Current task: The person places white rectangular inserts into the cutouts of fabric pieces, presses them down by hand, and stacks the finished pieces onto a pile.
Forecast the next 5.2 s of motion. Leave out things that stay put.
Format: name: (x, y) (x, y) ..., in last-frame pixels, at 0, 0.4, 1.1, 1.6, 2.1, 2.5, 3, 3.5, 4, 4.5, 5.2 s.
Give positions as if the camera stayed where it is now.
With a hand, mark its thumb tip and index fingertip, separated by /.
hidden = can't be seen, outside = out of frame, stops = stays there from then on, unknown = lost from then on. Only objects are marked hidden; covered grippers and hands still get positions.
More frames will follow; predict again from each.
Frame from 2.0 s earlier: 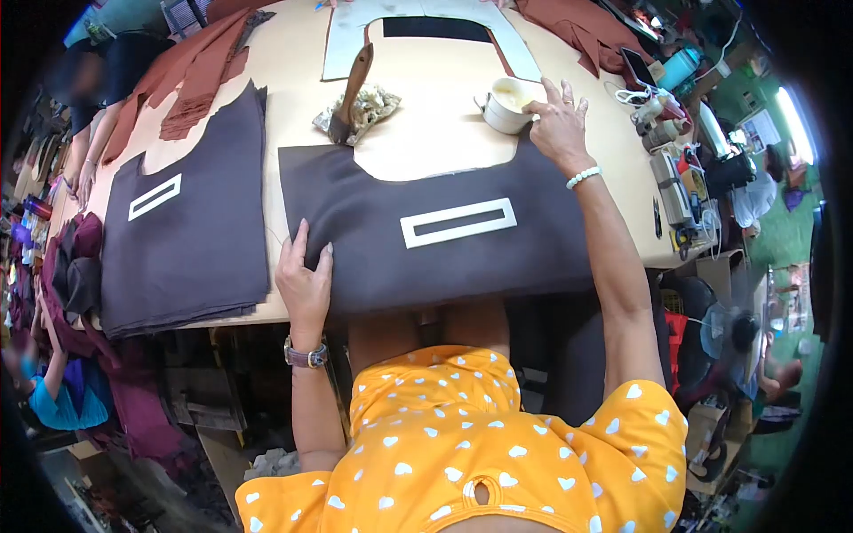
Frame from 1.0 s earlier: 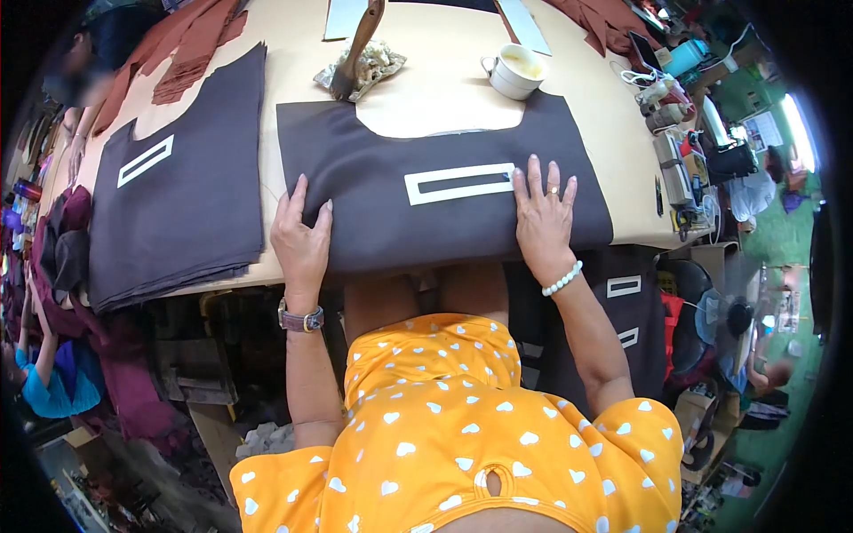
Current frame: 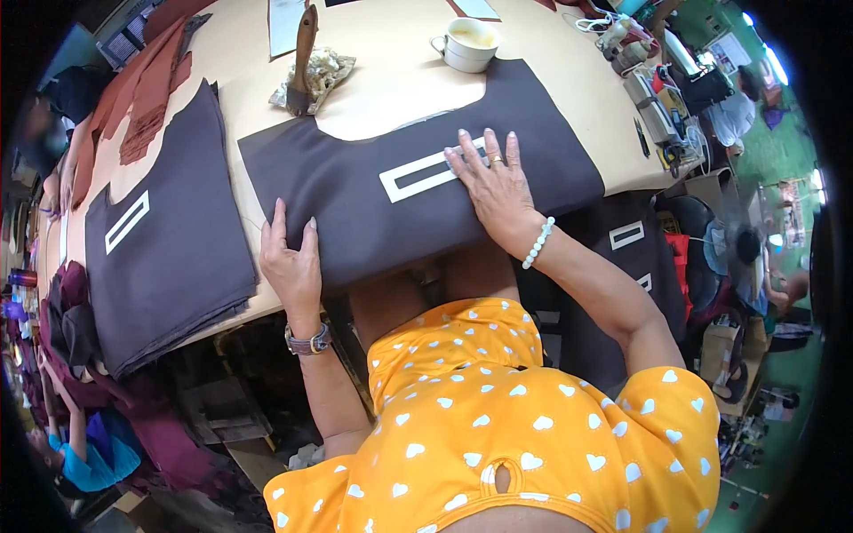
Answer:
dark fabric panel with white rectangular frame: (437, 176) (437, 176) (442, 178) (465, 173) (620, 379) (649, 383) (631, 342) (641, 339) stops
left hand: (309, 223)/(280, 200) (308, 222)/(280, 201) (305, 225)/(274, 197) (301, 206)/(290, 158) (583, 341)/(602, 319) (585, 384)/(609, 352) (571, 374)/(578, 332) (579, 349)/(579, 307) (469, 235)/(451, 200) (235, 207)/(213, 204) (221, 205)/(212, 205)

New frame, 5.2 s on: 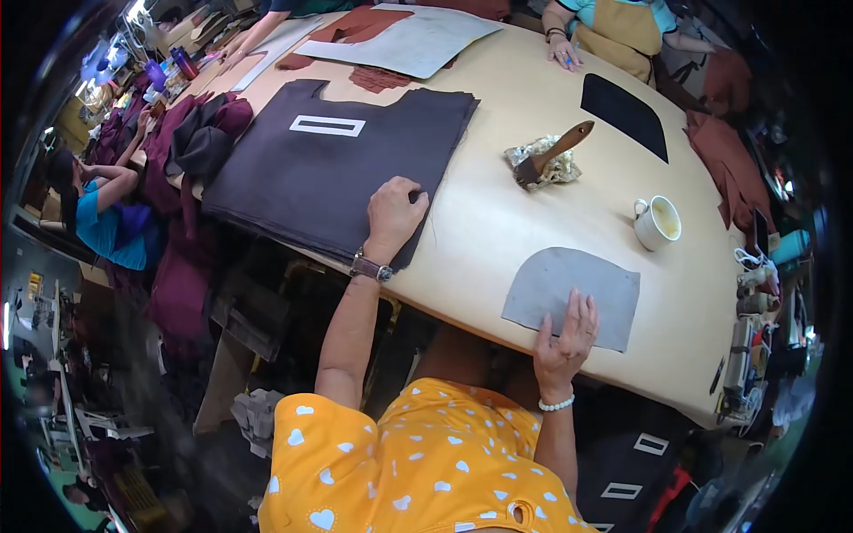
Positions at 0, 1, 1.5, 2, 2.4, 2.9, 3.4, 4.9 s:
dark fabric panel with white rectangular frame: (324, 140) (324, 140) (324, 140) (324, 140) (325, 138) (326, 138) (359, 157) (569, 302)
left hand: (425, 194)/(417, 186) (423, 193)/(414, 187) (420, 193)/(413, 186) (420, 193)/(415, 186) (412, 189)/(408, 180) (408, 190)/(406, 177) (451, 247)/(459, 229) (534, 316)/(532, 271)
right hand: (551, 318)/(575, 291) (552, 318)/(571, 292) (553, 319)/(572, 293) (554, 318)/(570, 292) (552, 318)/(568, 292) (551, 318)/(568, 293) (491, 252)/(531, 212) (652, 235)/(672, 226)

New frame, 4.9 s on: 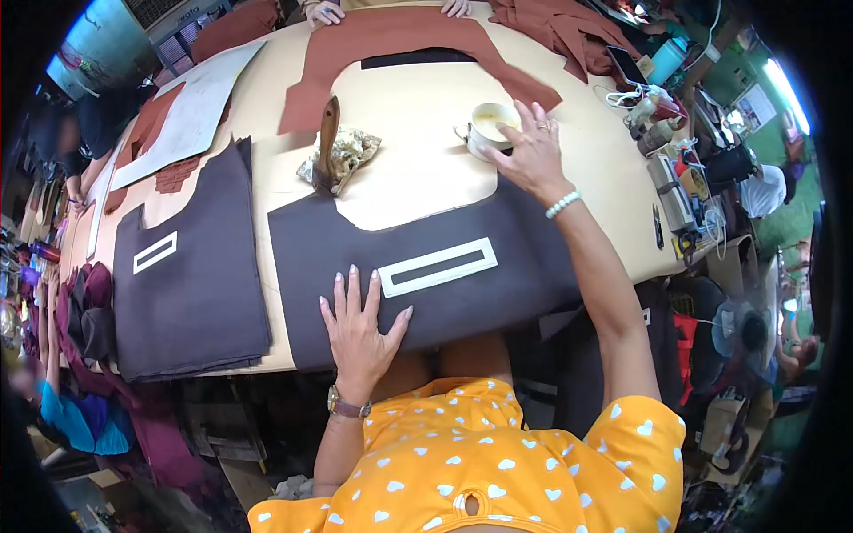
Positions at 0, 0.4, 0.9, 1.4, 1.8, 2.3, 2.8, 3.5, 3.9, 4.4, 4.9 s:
dark fabric panel with white rectangular frame: (437, 272) (437, 272) (437, 272) (437, 272) (437, 272) (437, 272) (437, 272) (437, 272) (437, 274) (489, 297) (616, 450)
left hand: (404, 313)/(373, 275) (403, 312)/(372, 275) (407, 314)/(371, 276) (408, 314)/(370, 276) (405, 314)/(370, 276) (330, 313)/(300, 292) (328, 312)/(300, 292) (326, 312)/(299, 292) (307, 285)/(284, 286) (316, 322)/(299, 267) (567, 434)/(596, 425)
right hand: (487, 149)/(507, 124) (488, 134)/(503, 125) (507, 203)/(487, 197) (504, 273)/(487, 241) (499, 282)/(496, 246) (504, 274)/(482, 237) (454, 290)/(436, 252) (431, 291)/(396, 267) (555, 217)/(588, 193) (622, 251)/(649, 225) (680, 443)/(697, 431)

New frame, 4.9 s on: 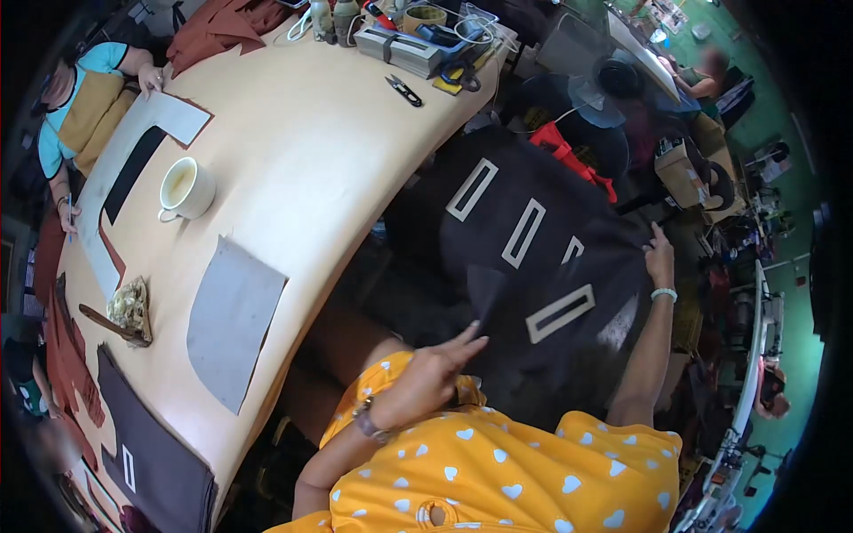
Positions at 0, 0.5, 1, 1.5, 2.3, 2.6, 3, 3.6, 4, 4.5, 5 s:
dark fabric panel with white rectangular frame: (560, 317) (487, 221) (471, 191) (457, 200) stops
dark fabric panel with white rectangular frame: (139, 465) (139, 465) (139, 465) (139, 465) (139, 465) (139, 472) (140, 471) (138, 459) (163, 424) (238, 373) (249, 356)
left hand: (454, 369)/(479, 337) (413, 300)/(409, 265) (410, 272)/(398, 238) (403, 336)/(382, 297) (146, 421)/(142, 421) (150, 416)/(148, 418) (147, 412)/(144, 415) (127, 452)/(134, 440) (234, 393)/(214, 377) (183, 393)/(158, 402) (170, 412)/(170, 416)
right hand: (641, 242)/(649, 217) (552, 146)/(556, 124) (509, 108)/(517, 87) (458, 122)/(500, 101) (241, 312)/(217, 272) (242, 310)/(219, 271) (241, 312)/(218, 272) (239, 317)/(216, 277) (205, 368)/(184, 310) (281, 249)/(270, 202) (268, 203)/(255, 163)

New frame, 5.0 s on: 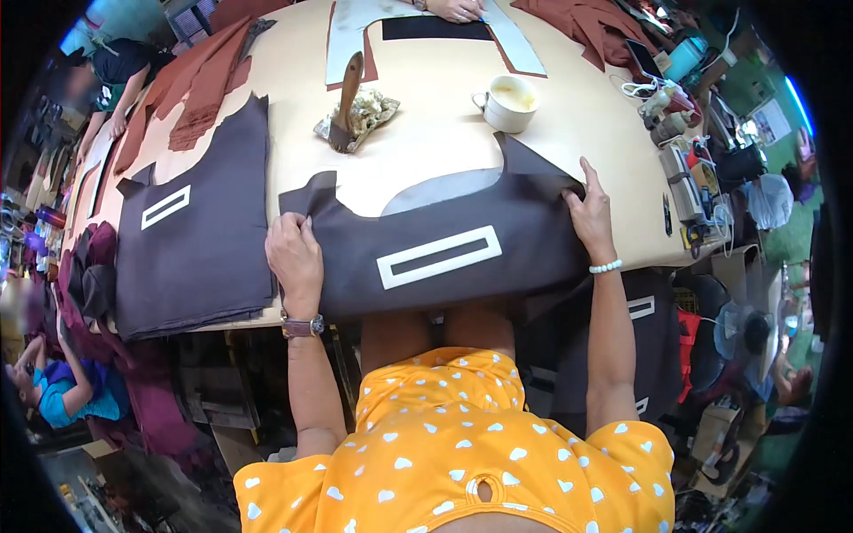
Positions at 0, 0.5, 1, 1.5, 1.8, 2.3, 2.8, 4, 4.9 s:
dark fabric panel with white rectangular frame: (439, 261) (445, 238) stops
left hand: (307, 220)/(301, 223) (347, 228)/(328, 203) (404, 275)/(384, 235) unknown
right hand: (569, 192)/(585, 160) (577, 168)/(594, 139) (486, 105)/(517, 101) (534, 111)/(522, 111) (549, 151)/(517, 135) (518, 244)/(493, 209) (509, 241)/(504, 202) (426, 265)/(409, 224) (562, 196)/(587, 164)

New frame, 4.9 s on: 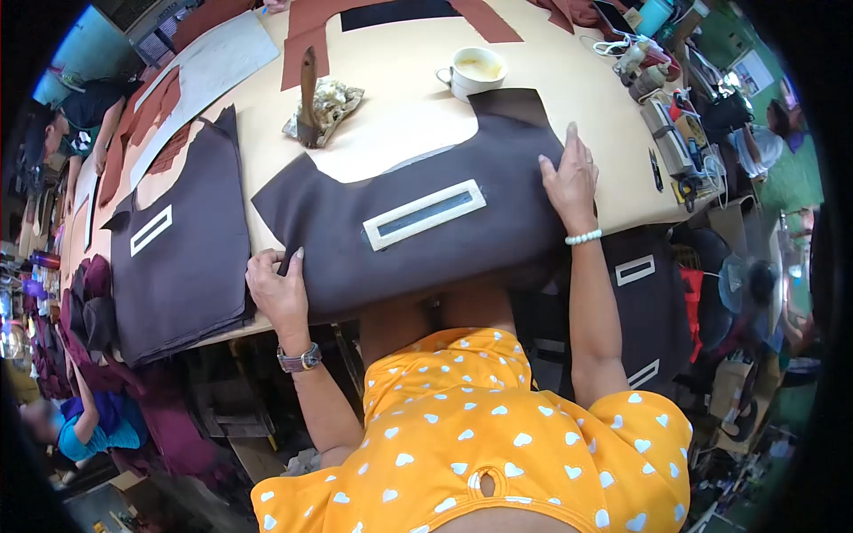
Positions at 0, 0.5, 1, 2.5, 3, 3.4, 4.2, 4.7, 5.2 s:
dark fabric panel with white rectangular frame: (425, 220) (421, 218) (574, 355) (627, 329) (641, 324) stops
left hand: (297, 253)/(275, 253) (273, 254)/(258, 219) (479, 330)/(498, 311) (559, 319)/(567, 279) (513, 303)/(514, 272) (249, 244)/(239, 231) (234, 222)/(230, 220) (219, 225)/(215, 220) (236, 273)/(227, 259)
right hand: (541, 161)/(563, 126) (562, 137)/(587, 109) (663, 352)/(688, 336) (679, 290)/(697, 275) (646, 207)/(678, 198) (490, 199)/(519, 159) (490, 199)/(510, 162) (490, 198)/(512, 161) unknown

